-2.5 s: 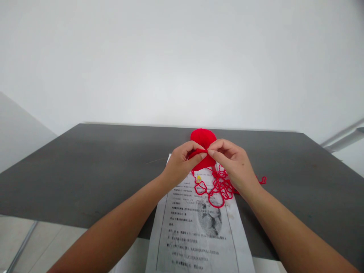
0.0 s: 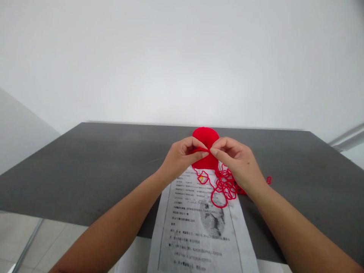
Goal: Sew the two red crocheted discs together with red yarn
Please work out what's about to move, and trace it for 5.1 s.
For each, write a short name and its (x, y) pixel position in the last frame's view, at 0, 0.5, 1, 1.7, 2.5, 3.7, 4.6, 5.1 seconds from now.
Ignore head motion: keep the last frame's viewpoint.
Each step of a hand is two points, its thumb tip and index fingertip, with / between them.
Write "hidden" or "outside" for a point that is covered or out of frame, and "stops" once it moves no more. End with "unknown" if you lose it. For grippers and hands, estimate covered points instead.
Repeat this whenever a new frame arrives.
red crocheted discs: (205, 159) (205, 159) (205, 161) (206, 163) (206, 164) (206, 167) (207, 165) (207, 164)

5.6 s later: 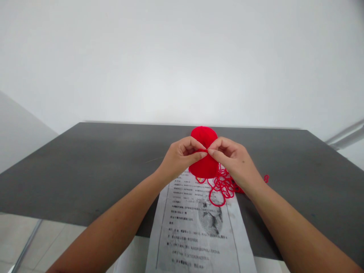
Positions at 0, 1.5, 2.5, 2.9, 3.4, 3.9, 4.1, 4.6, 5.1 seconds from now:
left hand: (209, 155)/(203, 153) (205, 148)/(201, 153) (207, 150)/(201, 153) (209, 154)/(201, 154) (207, 149)/(199, 152) (204, 145)/(197, 152) (204, 145)/(197, 152) (202, 145)/(197, 152) (199, 142)/(194, 149)

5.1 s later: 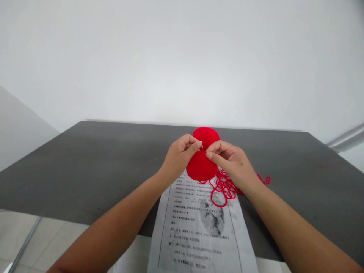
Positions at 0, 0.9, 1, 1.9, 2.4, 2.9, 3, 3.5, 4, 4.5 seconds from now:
red crocheted discs: (202, 165) (202, 167) (201, 168) (202, 160) (199, 156) (201, 156) (202, 159) (200, 159) (196, 157) (195, 159)
left hand: (201, 142)/(197, 150) (198, 142)/(197, 149) (198, 141)/(195, 148) (202, 147)/(200, 148) (203, 145)/(198, 144) (208, 152)/(207, 149) (208, 154)/(208, 147) (208, 152)/(205, 151) (204, 151)/(202, 151) (204, 152)/(202, 154)
right hand: (206, 154)/(208, 156) (205, 155)/(207, 159) (204, 156)/(207, 160) (208, 149)/(210, 151) (206, 153)/(207, 152) (213, 146)/(210, 142) (217, 142)/(208, 145) (215, 143)/(220, 154) (213, 149)/(212, 151) (210, 156)/(207, 158)

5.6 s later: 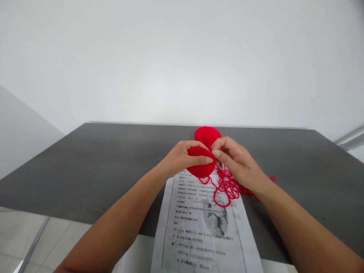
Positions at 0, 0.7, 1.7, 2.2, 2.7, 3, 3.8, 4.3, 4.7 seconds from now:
red crocheted discs: (201, 162) (197, 166) (198, 165) (197, 159) (195, 156) (195, 155) (197, 155) (195, 151) (198, 153)
left hand: (214, 161)/(209, 158) (213, 168)/(208, 164) (214, 165)/(207, 160) (210, 163)/(206, 152) (205, 160)/(202, 148) (206, 159)/(202, 147) (206, 152)/(202, 149) (204, 147)/(201, 145) (208, 149)/(203, 146)
right hand: (212, 150)/(215, 156) (211, 152)/(211, 159) (212, 157)/(211, 161) (212, 155)/(211, 159) (210, 157)/(207, 160) (212, 157)/(208, 160) (216, 144)/(207, 138) (203, 158)/(210, 169) (216, 144)/(208, 144)

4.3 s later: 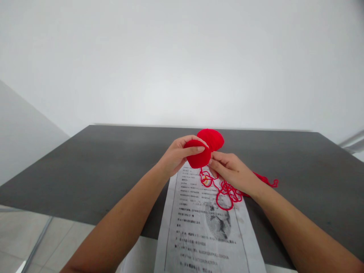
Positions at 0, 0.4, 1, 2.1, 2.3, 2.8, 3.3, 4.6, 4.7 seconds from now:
red crocheted discs: (198, 154) (200, 156) (201, 160) (203, 163) (206, 162) (207, 165) (206, 167) stops
left hand: (207, 150)/(204, 148) (211, 152)/(206, 149) (211, 153)/(205, 154) (209, 142)/(205, 150) (212, 149)/(204, 153) (212, 150)/(202, 156) stops
right hand: (206, 161)/(213, 172) (218, 147)/(211, 147) (210, 157)/(210, 161) (211, 157)/(212, 158) (213, 154)/(213, 156) stops

